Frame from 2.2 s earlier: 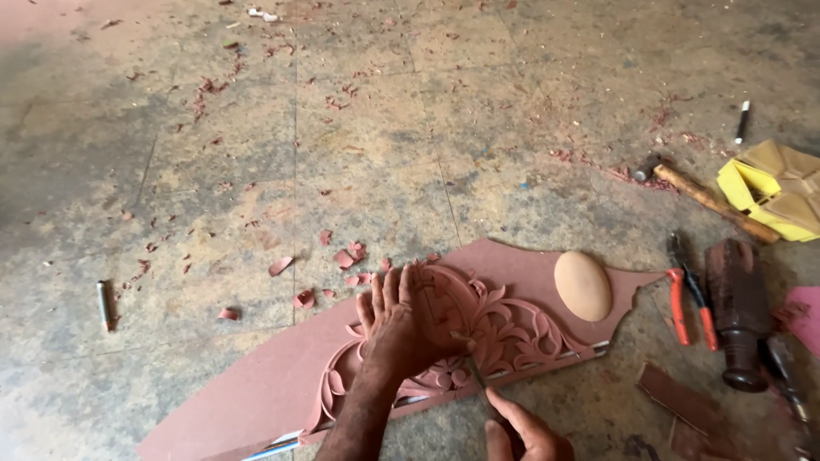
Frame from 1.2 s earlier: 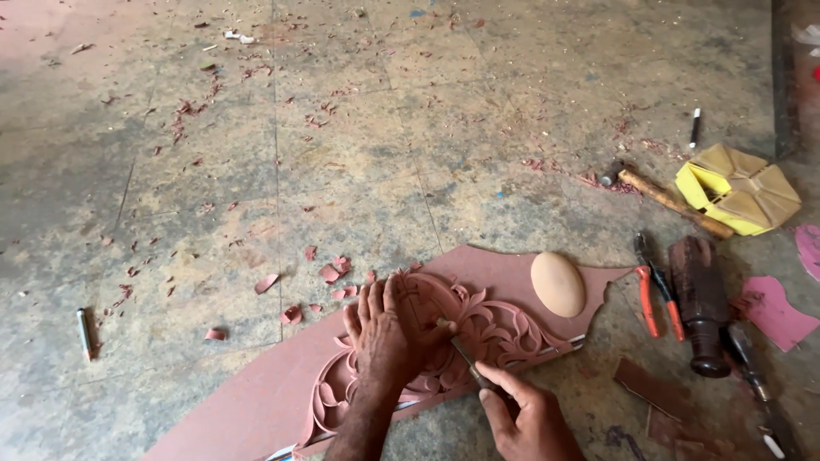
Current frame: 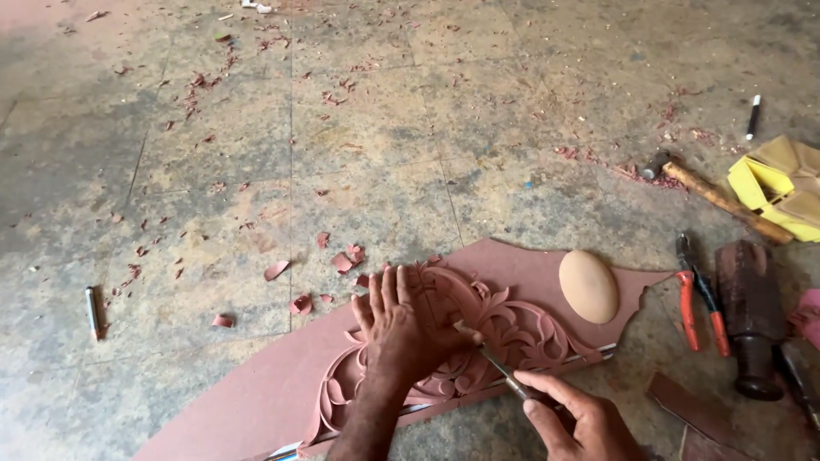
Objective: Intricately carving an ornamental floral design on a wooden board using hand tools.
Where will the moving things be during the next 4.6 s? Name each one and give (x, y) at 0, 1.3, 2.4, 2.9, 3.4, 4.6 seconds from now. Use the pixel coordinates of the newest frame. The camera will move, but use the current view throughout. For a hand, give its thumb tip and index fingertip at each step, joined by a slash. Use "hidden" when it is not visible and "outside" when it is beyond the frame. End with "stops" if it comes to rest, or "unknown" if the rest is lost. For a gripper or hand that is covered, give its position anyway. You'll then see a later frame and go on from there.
wood carving chisel: (512, 382) (585, 293) (484, 383) (474, 397) stops
left hand: (477, 338)/(394, 266) (460, 387)/(458, 354) outside/(459, 393) unknown
right hand: (525, 404)/(516, 382) (602, 317)/(590, 291) (492, 410)/(484, 380) (480, 429)/(477, 390) (475, 421)/(475, 388) (485, 417)/(481, 385)

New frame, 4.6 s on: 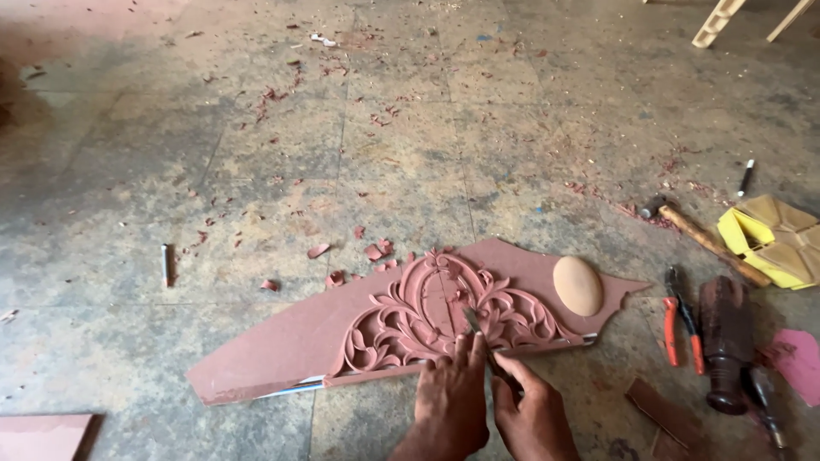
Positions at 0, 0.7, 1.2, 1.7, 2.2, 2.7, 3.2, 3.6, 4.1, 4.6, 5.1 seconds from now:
wood carving chisel: (492, 359) (492, 358) (494, 350) (492, 346) (482, 349) (476, 351) (576, 292) (564, 305) (556, 307) (537, 315) (530, 327)
left hand: (472, 424)/(472, 336) (469, 408)/(487, 334) (464, 400)/(479, 320) (463, 392)/(480, 330) (459, 386)/(474, 328) (471, 373)/(481, 329) (459, 302)/(465, 289) (452, 273)/(438, 244) (458, 254)/(457, 250) (447, 346)/(439, 327) (419, 308)/(419, 303)
right hand: (499, 380)/(497, 356) (497, 374)/(498, 354) (497, 367)/(498, 345) (497, 367)/(495, 347) (484, 366)/(484, 347) (478, 369)/(478, 346) (584, 314)/(581, 299) (572, 321)/(570, 308) (559, 320)/(561, 309) (540, 333)/(543, 315) (536, 353)/(543, 331)

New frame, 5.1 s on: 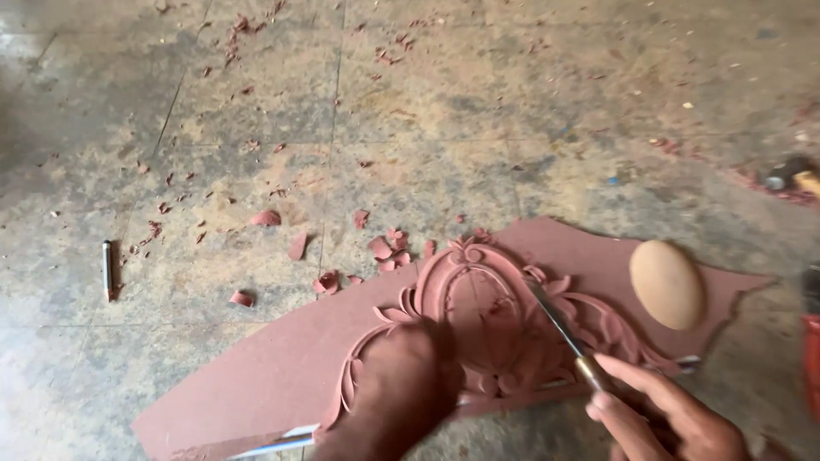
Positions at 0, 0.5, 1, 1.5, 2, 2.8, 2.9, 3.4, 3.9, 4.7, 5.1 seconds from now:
wood carving chisel: (587, 366) (596, 375) (589, 374) (575, 407) outside outside outside outside (588, 452) outside outside
left hand: (435, 352)/(436, 343) (299, 261)/(269, 217) (457, 457)/(423, 304) outside/(439, 329) (441, 376)/(397, 317) (526, 457)/(427, 310) (524, 450)/(425, 310) (526, 431)/(420, 313) (507, 409)/(478, 361) (504, 389)/(412, 284) (521, 420)/(425, 301)
right hand: (597, 406)/(606, 372) (606, 421)/(609, 377) (582, 409)/(598, 400) (575, 440)/(594, 414) outside outside outside outside outside/(596, 446) outside outside

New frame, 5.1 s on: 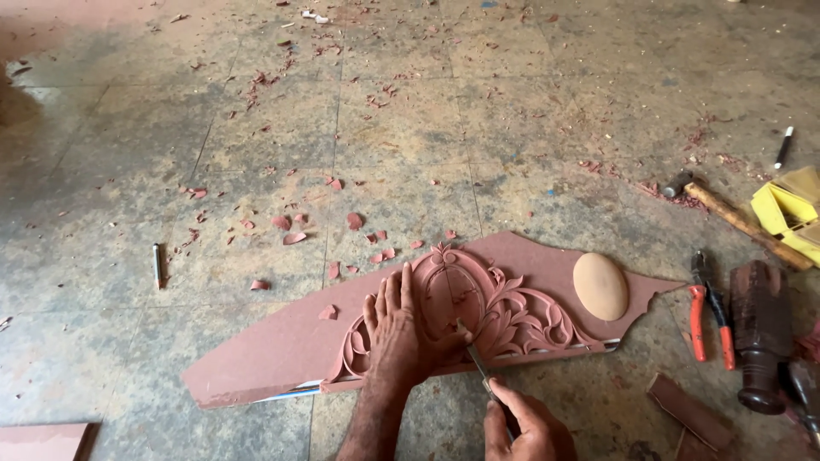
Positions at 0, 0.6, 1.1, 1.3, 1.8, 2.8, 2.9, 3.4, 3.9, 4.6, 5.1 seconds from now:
wood carving chisel: (487, 382) (496, 361) (503, 377) (497, 380) (489, 380) (492, 366) (500, 360) (513, 359) (505, 372) (513, 364) (506, 359)
left hand: (474, 346)/(401, 263) (470, 329)/(412, 264) (456, 312)/(447, 296) (440, 298)/(437, 291) (476, 350)/(402, 258) (474, 322)/(403, 264) (480, 325)/(410, 262) (394, 283)/(391, 280) (482, 340)/(395, 267) (482, 337)/(396, 265) (474, 329)/(396, 265)
right hand: (494, 404)/(495, 381) (509, 385)/(504, 362) (505, 396)/(509, 377) (501, 400)/(503, 377) (494, 404)/(495, 380) (498, 378)/(495, 362) (509, 377)/(507, 358) (514, 374)/(515, 360) (516, 388)/(510, 363) (525, 384)/(517, 359) (517, 376)/(508, 358)

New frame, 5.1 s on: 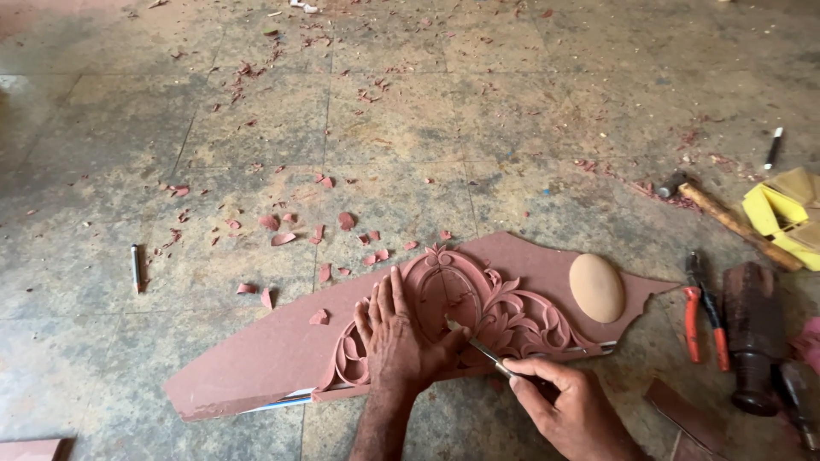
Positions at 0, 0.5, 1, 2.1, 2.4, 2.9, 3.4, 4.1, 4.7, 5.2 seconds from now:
wood carving chisel: (502, 366) (523, 349) (509, 369) (496, 366) (476, 357) (520, 360) (502, 364) (511, 354) (497, 360) (476, 357)
left hand: (470, 336)/(388, 270) (460, 336)/(406, 286) (407, 291)/(371, 265) (454, 325)/(385, 270) (448, 317)/(381, 267) (436, 325)/(437, 305) (454, 319)/(363, 271) (466, 331)/(380, 276) (454, 326)/(382, 279) (445, 317)/(381, 279)
right hand: (514, 384)/(504, 364) (532, 371)/(528, 351) (519, 387)/(514, 368) (500, 387)/(496, 367) (491, 377)/(487, 360) (528, 379)/(527, 363) (510, 377)/(507, 359) (521, 367)/(516, 351) (498, 376)/(497, 355) (481, 367)/(479, 356)

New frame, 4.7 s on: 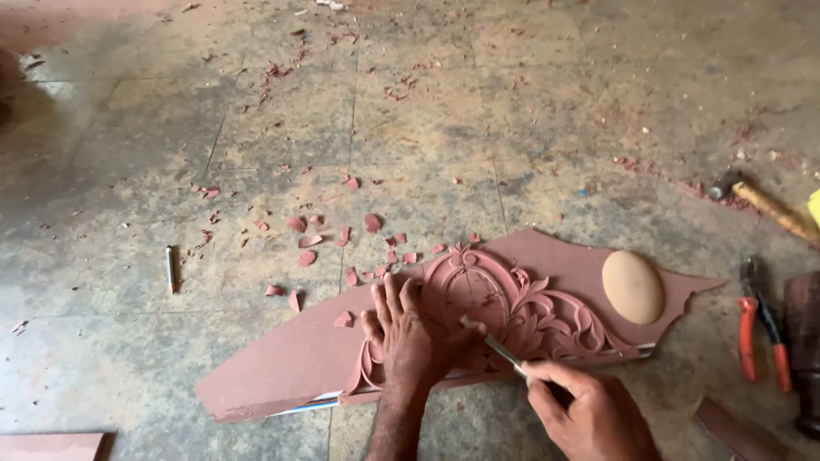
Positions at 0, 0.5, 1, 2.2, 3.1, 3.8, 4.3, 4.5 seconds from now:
wood carving chisel: (519, 366) (497, 362) (557, 346) (509, 371) (490, 357) (485, 341) (561, 328) (553, 335)
left hand: (475, 329)/(402, 279) (466, 319)/(401, 279) (464, 317)/(454, 296) (487, 330)/(403, 257) (467, 315)/(401, 258) (459, 300)/(398, 258) (457, 302)/(451, 274) (450, 296)/(453, 290)
right hand: (520, 383)/(519, 361) (503, 373)/(500, 360) (560, 372)/(559, 355) (519, 387)/(520, 363) (495, 375)/(499, 356) (495, 353)/(493, 344) (571, 344)/(569, 334) (563, 353)/(561, 341)

